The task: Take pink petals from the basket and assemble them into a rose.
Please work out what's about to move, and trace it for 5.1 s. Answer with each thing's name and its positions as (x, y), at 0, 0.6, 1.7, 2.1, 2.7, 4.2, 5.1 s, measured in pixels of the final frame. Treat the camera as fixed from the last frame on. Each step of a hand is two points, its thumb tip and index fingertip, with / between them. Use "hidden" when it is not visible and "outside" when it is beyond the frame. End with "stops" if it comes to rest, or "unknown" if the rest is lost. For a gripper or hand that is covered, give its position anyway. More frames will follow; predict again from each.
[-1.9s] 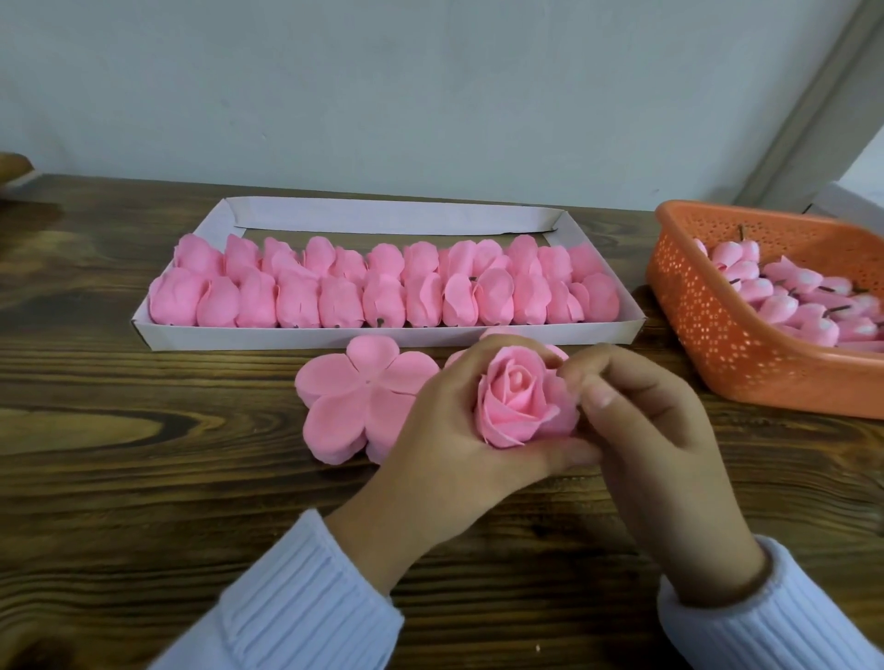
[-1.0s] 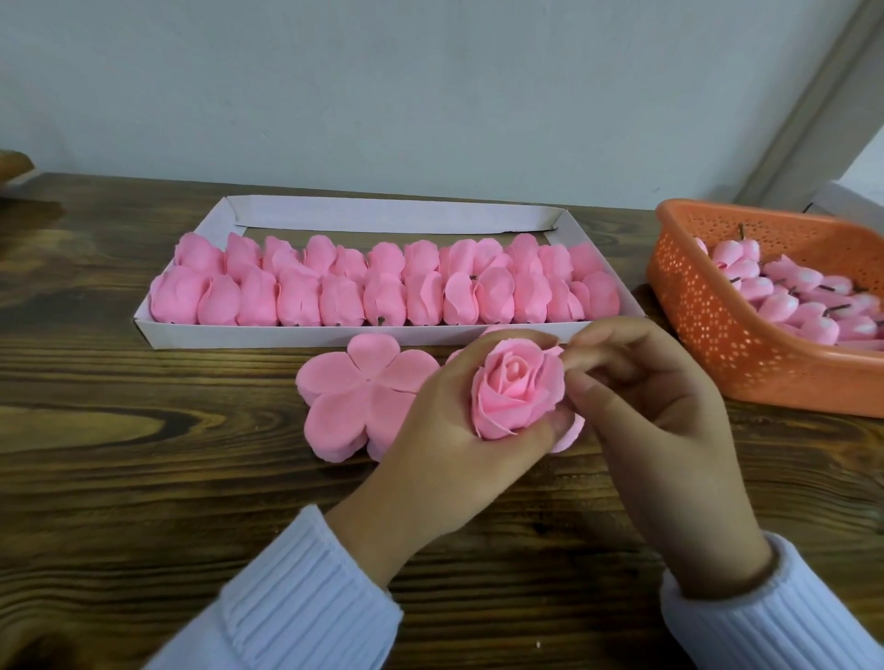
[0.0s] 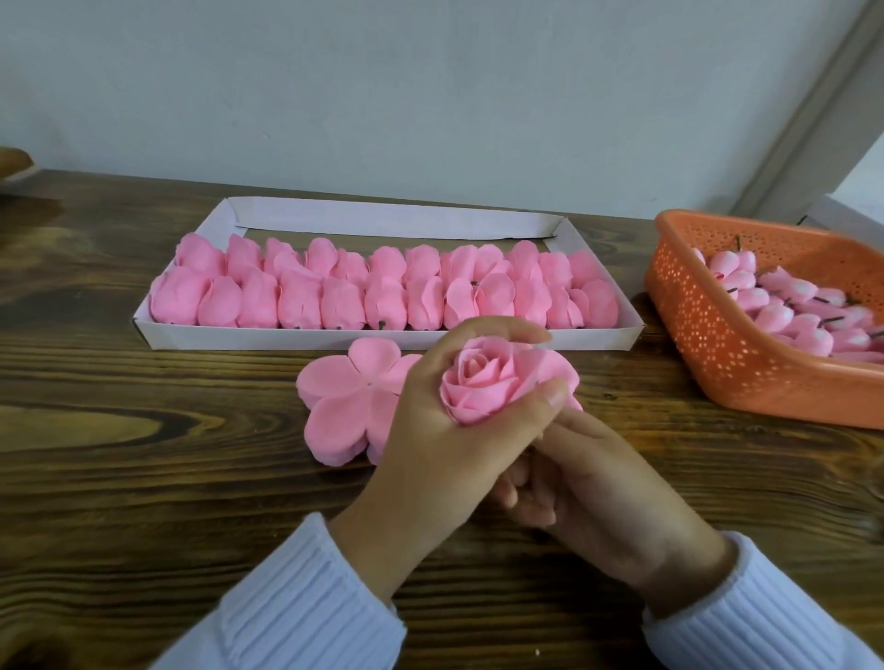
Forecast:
pink foam rose: (490, 380) (517, 393) (506, 387) (513, 395) (508, 387) (513, 401) (497, 400)
left hand: (567, 389)/(559, 348) (613, 446)/(554, 328) (614, 448)/(548, 333) (582, 464)/(562, 354) (577, 427)/(564, 339) (608, 441)/(559, 312) (590, 401)/(600, 371)
right hand: (493, 408)/(486, 440) (547, 418)/(534, 398) (540, 435)/(550, 397) (546, 420)/(558, 388) (546, 405)/(560, 362) (532, 420)/(458, 386) (545, 386)/(458, 382)

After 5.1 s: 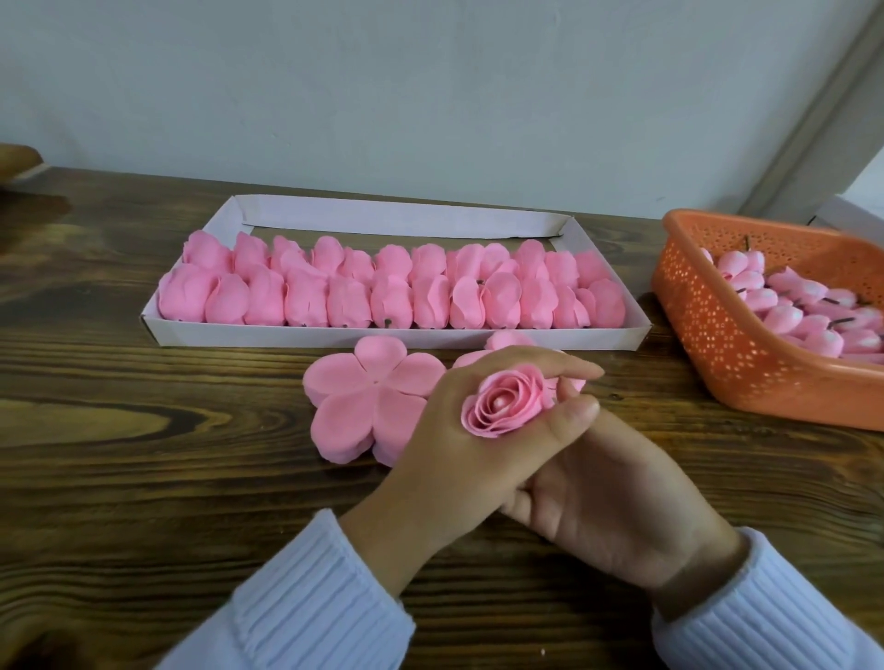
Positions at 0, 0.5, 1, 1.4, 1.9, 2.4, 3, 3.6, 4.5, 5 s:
pink foam rose: (506, 401) (501, 401) (500, 396) (500, 382) (515, 370) (517, 378) (509, 373) (522, 389) (510, 401) (527, 403)
left hand: (600, 403)/(611, 373) (595, 405)/(612, 384) (600, 424)/(570, 415) (587, 408)/(545, 358) (548, 374)/(550, 334) (514, 337)/(543, 343) (585, 391)/(553, 340) (598, 434)/(593, 362) (594, 409)/(567, 400) (613, 448)/(588, 391)
right hand: (555, 388)/(466, 382) (538, 387)/(466, 388) (536, 393)/(475, 364) (537, 419)/(543, 407) (514, 439)/(514, 414) (548, 403)/(548, 370) (531, 417)/(539, 421) (549, 418)/(583, 397) (611, 371)/(566, 347) (509, 410)/(462, 387)

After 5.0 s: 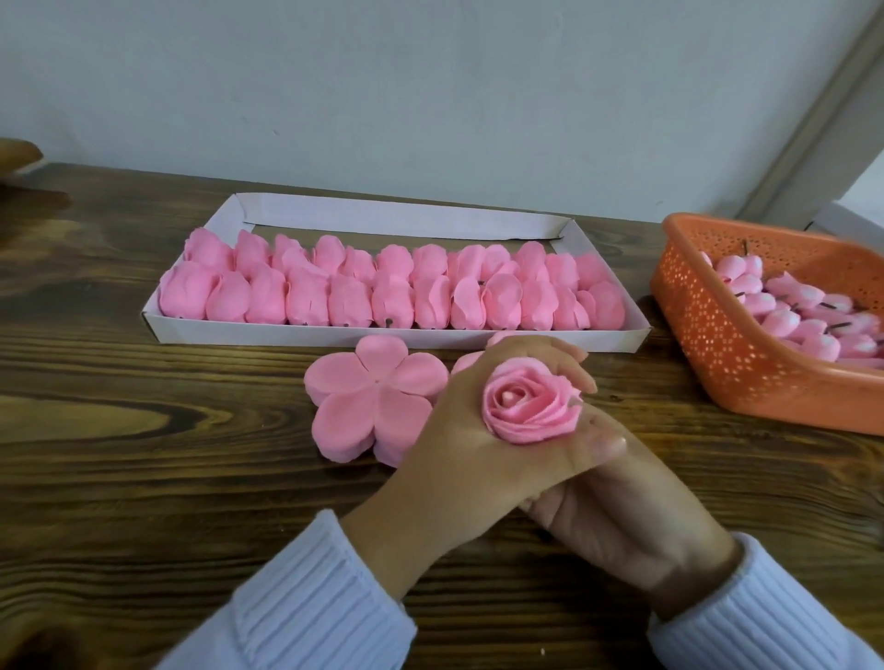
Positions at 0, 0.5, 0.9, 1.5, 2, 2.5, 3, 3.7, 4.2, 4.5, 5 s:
pink foam rose: (529, 401) (524, 413) (525, 415) (516, 411) (510, 406) (510, 407) (506, 408) (503, 405) (503, 401) (501, 406) (536, 441)
left hand: (614, 445)/(590, 389) (607, 436)/(603, 415) (595, 427)/(621, 397) (609, 420)/(605, 384) (595, 412)/(600, 371) (599, 418)/(606, 391) (591, 413)/(606, 388) (577, 389)/(609, 391) (590, 398)/(600, 386) (561, 386)/(574, 370) (567, 416)/(575, 379)
right hand: (512, 408)/(465, 385) (538, 413)/(484, 380) (527, 411)/(472, 390) (530, 424)/(470, 377) (537, 429)/(490, 380) (527, 419)/(468, 386) (527, 419)/(471, 389) (544, 398)/(473, 383) (554, 412)/(476, 366) (593, 379)/(495, 349) (507, 454)/(501, 367)

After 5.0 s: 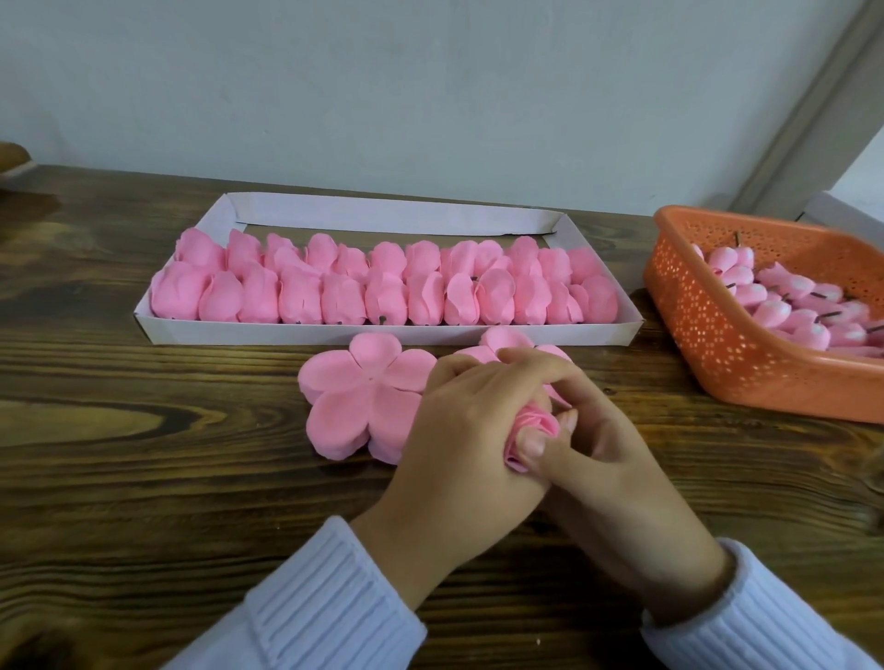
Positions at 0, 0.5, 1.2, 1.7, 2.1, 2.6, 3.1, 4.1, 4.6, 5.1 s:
pink foam rose: (529, 437) (488, 407) (506, 393) (516, 422) (540, 449) (470, 399) (517, 397) (511, 393) (531, 419) (514, 390)
left hand: (560, 411)/(567, 374) (535, 356)/(571, 350) (592, 410)/(589, 372) (541, 383)/(518, 401) (560, 404)/(566, 390) (558, 368)/(554, 346) (627, 465)/(559, 304) (571, 426)/(549, 364) (550, 441)/(579, 394) (568, 424)/(566, 377)
right hand: (499, 450)/(493, 363) (534, 372)/(462, 379) (516, 413)/(464, 382) (571, 433)/(495, 336) (518, 447)/(474, 366) (507, 414)/(460, 410) (548, 406)/(457, 369) (544, 419)/(533, 373) unknown

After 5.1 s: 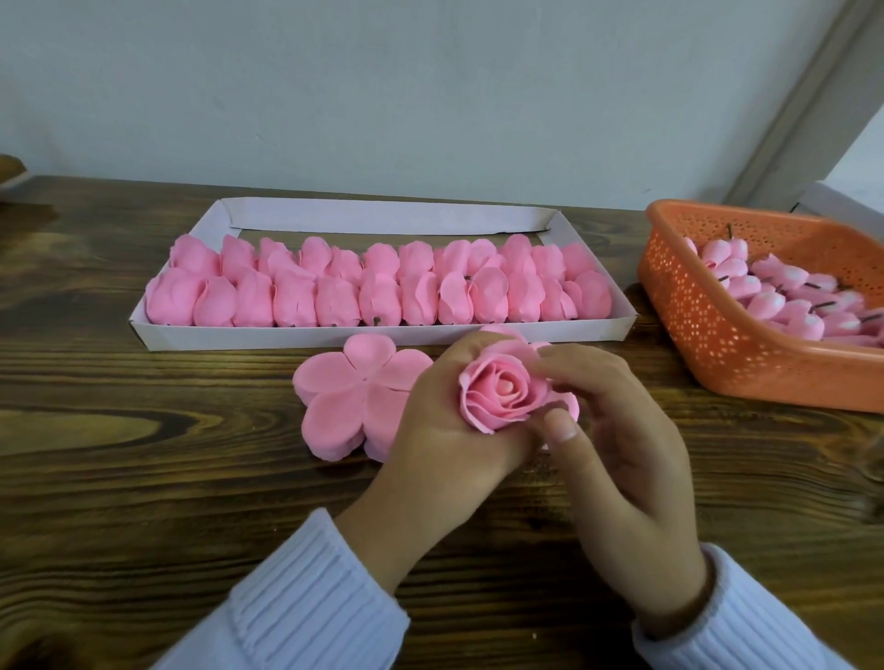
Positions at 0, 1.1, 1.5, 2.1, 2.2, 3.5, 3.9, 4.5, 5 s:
pink foam rose: (504, 387) (526, 411) (528, 416) (528, 413) (523, 406) (532, 438) (537, 441) (550, 458) (553, 461)
left hand: (559, 419)/(555, 372) (579, 463)/(576, 373) (574, 474)/(595, 370) (581, 451)/(588, 390) (585, 441)/(587, 407) (563, 435)/(572, 423) (571, 445)/(574, 409) (577, 455)/(585, 429) (584, 460)/(599, 418)
right hand: (553, 401)/(525, 361) (581, 386)/(539, 369) unknown

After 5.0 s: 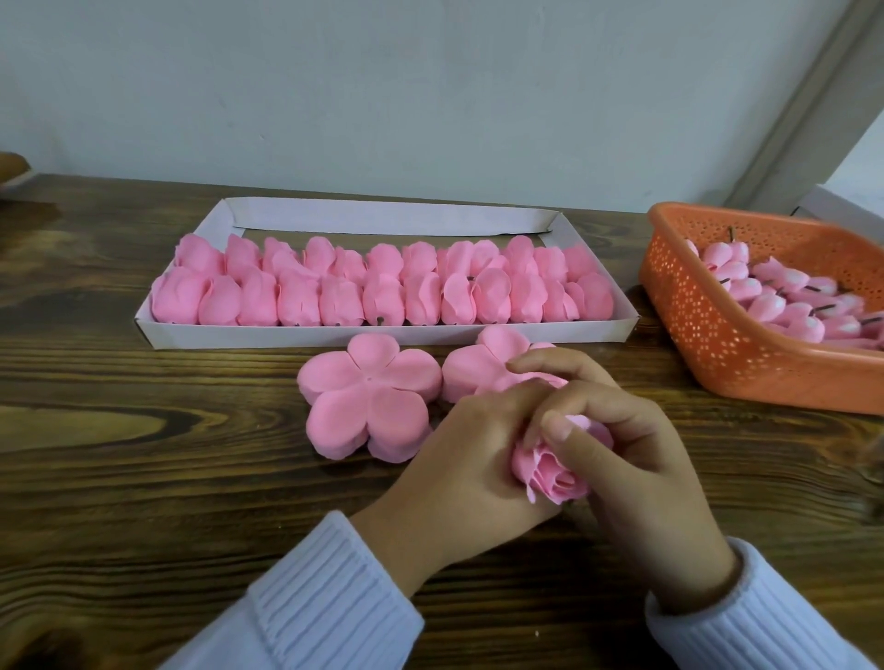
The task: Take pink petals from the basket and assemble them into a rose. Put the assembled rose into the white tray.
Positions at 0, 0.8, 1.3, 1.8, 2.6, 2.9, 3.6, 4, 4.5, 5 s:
pink foam rose: (557, 460) (541, 444) (516, 412) (514, 408) (513, 410) (544, 368) (516, 344) (280, 141) (213, 224) (236, 240)
left hand: (587, 459)/(602, 418) (554, 447)/(562, 432) (602, 433)/(579, 404) (587, 412)/(571, 409) (578, 396)/(577, 393) (587, 394)/(534, 313) (529, 334)/(535, 313) (270, 89)/(288, 136) (226, 213)/(223, 210) (238, 232)/(228, 224)
right hand: (539, 418)/(527, 459) (509, 442)/(506, 353) (523, 398)/(457, 392) (517, 383)/(455, 367) (531, 404)/(462, 376) (551, 383)/(508, 340) (540, 394)/(550, 334) (539, 402)/(540, 367) (532, 406)/(512, 383) (520, 407)/(512, 390)

